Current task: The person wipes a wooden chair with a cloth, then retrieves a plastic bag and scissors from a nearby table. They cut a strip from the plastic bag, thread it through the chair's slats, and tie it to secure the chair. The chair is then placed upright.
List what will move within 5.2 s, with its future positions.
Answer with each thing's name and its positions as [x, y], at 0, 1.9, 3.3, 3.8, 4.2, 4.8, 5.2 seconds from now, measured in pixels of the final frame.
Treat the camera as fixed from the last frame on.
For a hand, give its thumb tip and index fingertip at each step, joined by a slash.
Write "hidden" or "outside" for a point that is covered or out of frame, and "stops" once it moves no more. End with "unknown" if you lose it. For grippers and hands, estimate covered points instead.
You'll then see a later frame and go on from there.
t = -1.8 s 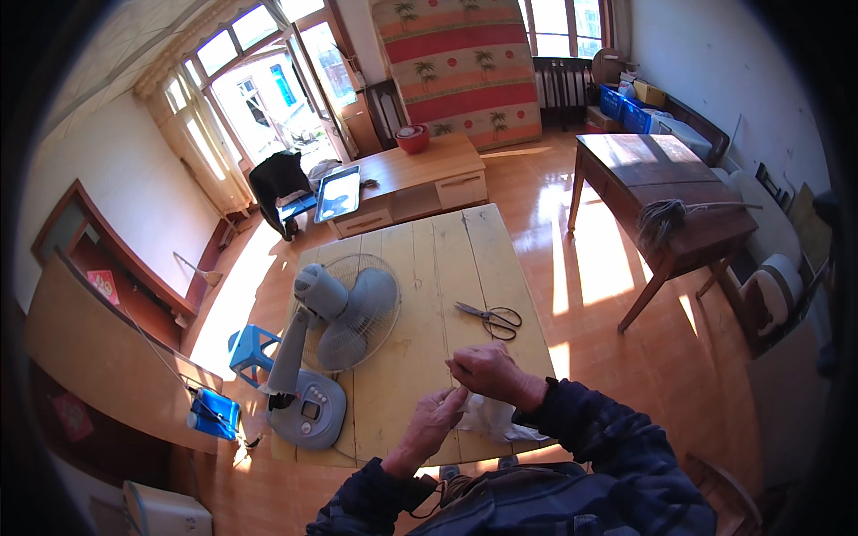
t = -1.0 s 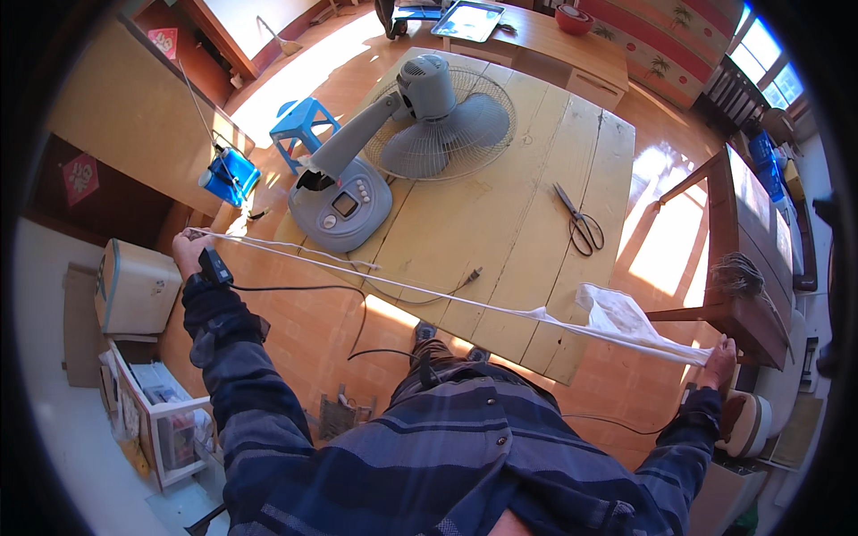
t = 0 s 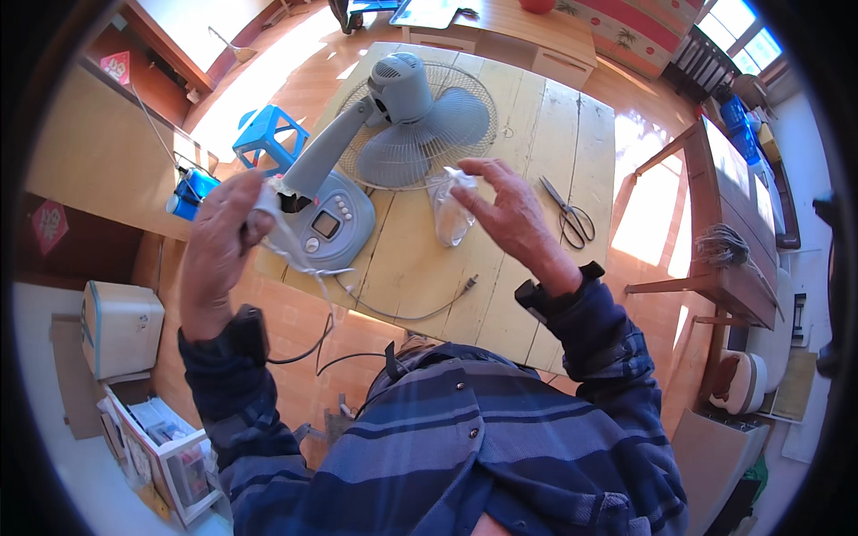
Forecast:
white plastic strip: [284, 241] [596, 510] outside outside outside outside outside
left hand: [242, 175]/[261, 184] [603, 503]/[596, 499] outside outside outside outside outside
right hand: [446, 187]/[456, 161] [594, 521]/[588, 520] outside outside outside outside outside

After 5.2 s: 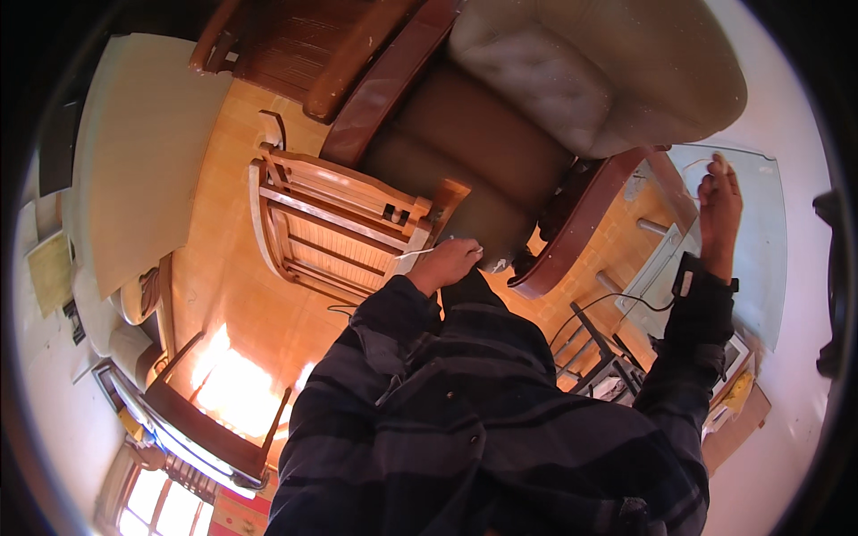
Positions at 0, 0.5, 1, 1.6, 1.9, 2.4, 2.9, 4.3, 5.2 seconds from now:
white plastic strip: [711, 162] [541, 187] [549, 154] [415, 162] [444, 165] [448, 171] hidden hidden [344, 359]
white plastic strip: [418, 252] [430, 248] [413, 86] stops
wooden folding chair: [346, 221] [346, 221] [346, 221] [343, 225] [345, 224] [345, 234] [317, 234] [301, 328] [308, 292]
left hand: [477, 254]/[475, 254] [475, 231]/[479, 232] [376, 98]/[371, 93] [375, 236]/[382, 241] [389, 226]/[396, 233] [394, 244]/[397, 250] [356, 269]/[369, 275] [332, 398]/[338, 390] [328, 378]/[334, 365]
right hand: [717, 163]/[711, 154] [556, 153]/[551, 150] [552, 158]/[555, 156] [411, 175]/[424, 174] [413, 217]/[426, 201] [422, 220]/[431, 206] [390, 249]/[398, 228] [340, 385]/[337, 379] [344, 344]/[346, 334]

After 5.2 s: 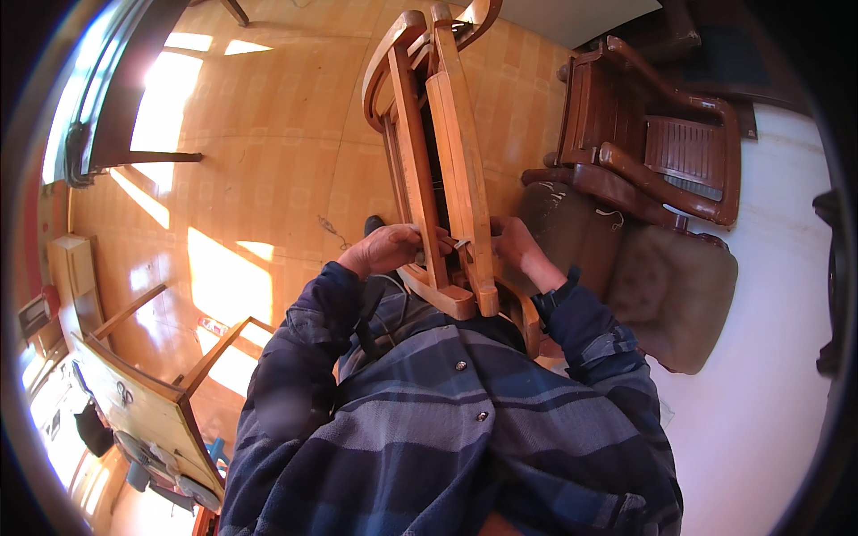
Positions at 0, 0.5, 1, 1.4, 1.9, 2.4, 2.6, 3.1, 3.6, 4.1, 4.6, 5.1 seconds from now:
white plastic strip: [459, 245] [460, 250] [441, 244] [413, 245] [376, 247] [353, 263] [356, 264] [352, 239] [365, 255] [354, 255] [358, 255] [362, 256]
wooden folding chair: [433, 161] [436, 159] [420, 163] [393, 159] [367, 159] [335, 191] [319, 169] [348, 164] [363, 168] [369, 147] [378, 147] [386, 148]
left hand: [422, 234]/[447, 236] [448, 242]/[462, 247] [430, 239]/[431, 241] [380, 250]/[381, 252] [355, 247]/[354, 252] [339, 254]/[335, 260] [343, 260]/[341, 263] [352, 257]/[359, 258] [357, 264]/[370, 263] [373, 269]/[384, 267] [369, 272]/[378, 274] [375, 273]/[380, 256]
right hand: [476, 239]/[477, 236] [475, 245]/[474, 244] [463, 244]/[465, 239] [432, 248]/[430, 242] [410, 253]/[412, 246] [359, 274]/[376, 267] [291, 286]/[317, 279] [278, 254]/[296, 248] [318, 272]/[320, 256] [315, 258]/[318, 254] [312, 284]/[311, 285] [312, 304]/[308, 296]

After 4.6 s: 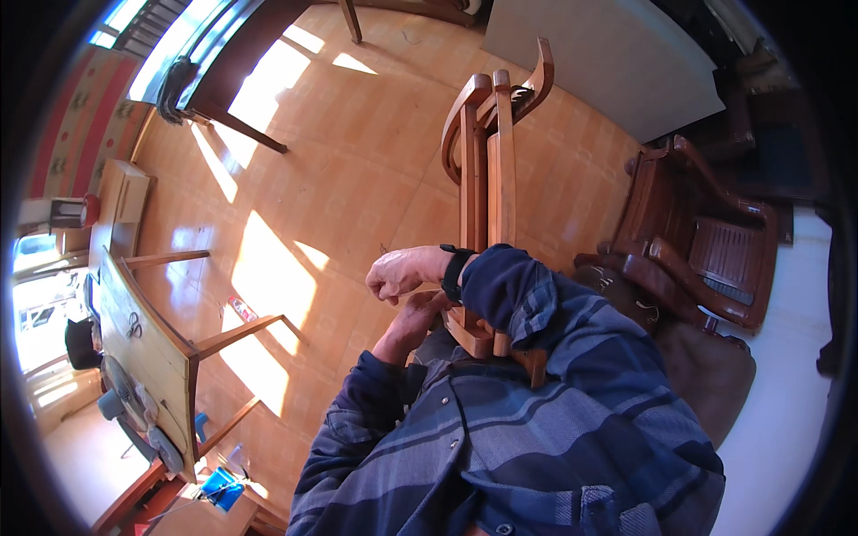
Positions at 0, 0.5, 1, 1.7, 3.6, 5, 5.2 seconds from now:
white plastic strip: [442, 284] [446, 285] [450, 286] [460, 286] [469, 302] [480, 282] [475, 281]
left hand: [447, 302]/[454, 307] [449, 306]/[457, 292] [457, 286]/[469, 294] [448, 277]/[464, 293] [456, 301]/[466, 293] [474, 281]/[472, 277] [464, 274]/[464, 264]
right hand: [390, 296]/[387, 298] [387, 314]/[382, 307] [462, 298]/[466, 286] [464, 293]/[468, 291] [487, 296]/[491, 293] [476, 283]/[478, 280] [478, 280]/[477, 280]

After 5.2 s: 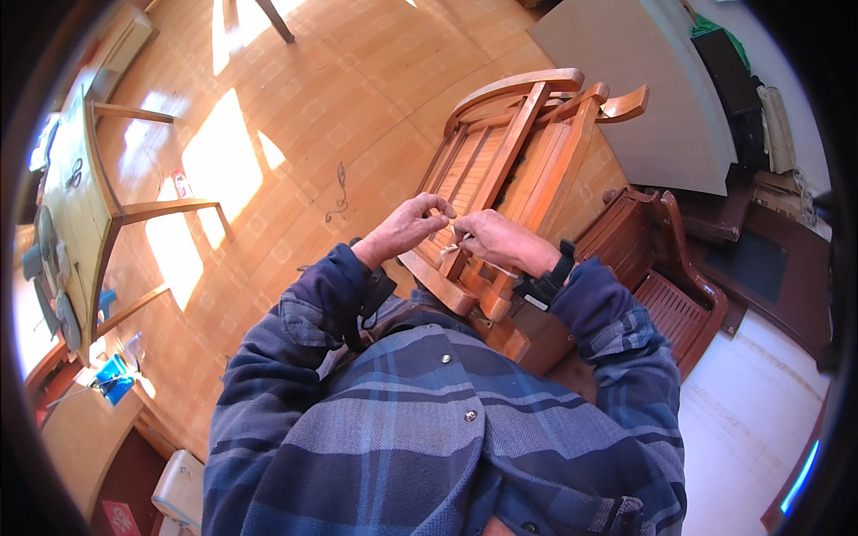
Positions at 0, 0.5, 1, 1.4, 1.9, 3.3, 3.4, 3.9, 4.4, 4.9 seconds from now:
white plastic strip: [457, 241] [464, 255] [467, 259] [461, 255] [453, 256] [430, 241] [429, 244] [440, 246] [445, 244] [448, 246]
wooden folding chair: [509, 181] [522, 190] [527, 199] [515, 195] [506, 193] [505, 151] [506, 149] [492, 160] [495, 157] [500, 153]
left hand: [450, 229]/[453, 220] [449, 260]/[450, 259] [449, 258]/[441, 266] [443, 251]/[438, 263] [449, 249]/[446, 254] [434, 233]/[435, 230] [435, 232]/[435, 230] [438, 230]/[442, 232] [439, 224]/[443, 226] [431, 228]/[436, 222]
right hand: [462, 242]/[460, 241] [459, 250]/[453, 251] [469, 248]/[465, 252] [469, 246]/[462, 247] [465, 246]/[462, 251] [432, 227]/[435, 223] [431, 225]/[434, 221] [438, 230]/[439, 224] [436, 225]/[438, 224] [433, 229]/[430, 222]

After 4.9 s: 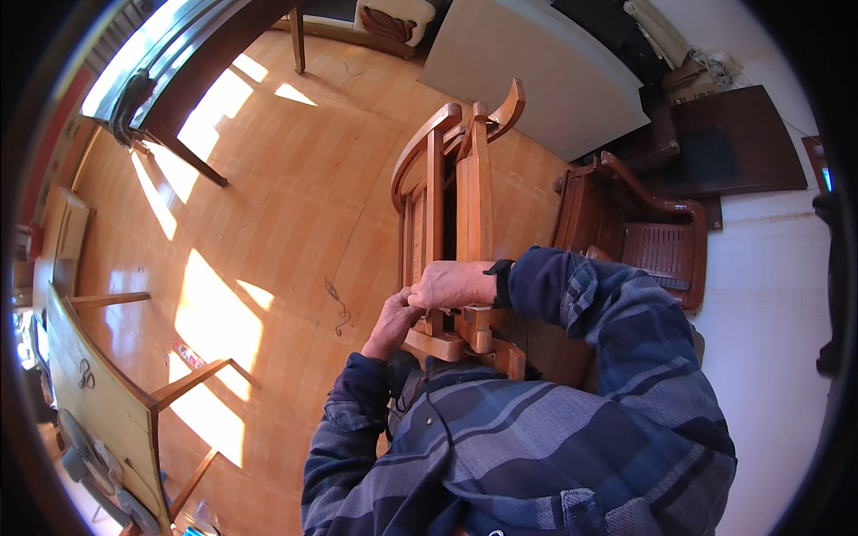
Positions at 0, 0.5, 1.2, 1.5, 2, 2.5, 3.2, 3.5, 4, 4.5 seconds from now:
white plastic strip: [449, 311] [439, 309] [442, 305] [440, 303] [430, 306] [418, 312] [438, 314] [447, 315] [462, 316] [467, 307]
white plastic strip: hidden hidden hidden [589, 309] [589, 309] [589, 309] [582, 302] [578, 298] [570, 291] [551, 241]
wooden folding chair: [450, 214] [448, 211] [446, 222] [448, 226] [461, 219] [446, 239] [431, 240] [442, 234] [478, 228] [483, 224]
left hand: [428, 303]/[430, 296] [425, 298]/[426, 299] [426, 303]/[428, 312] [416, 293]/[417, 306] [468, 247]/[438, 240] [424, 250]/[396, 240] [440, 259]/[403, 254] [445, 257]/[411, 252] [463, 252]/[438, 248] [477, 279]/[451, 282]
right hand: [431, 304]/[425, 300] [432, 298]/[427, 295] [478, 254]/[491, 228] [458, 288]/[458, 266] [446, 293]/[447, 266] [549, 303]/[550, 303] [557, 320]/[558, 323] [560, 330]/[561, 331] [551, 293]/[550, 295] [537, 244]/[532, 246]

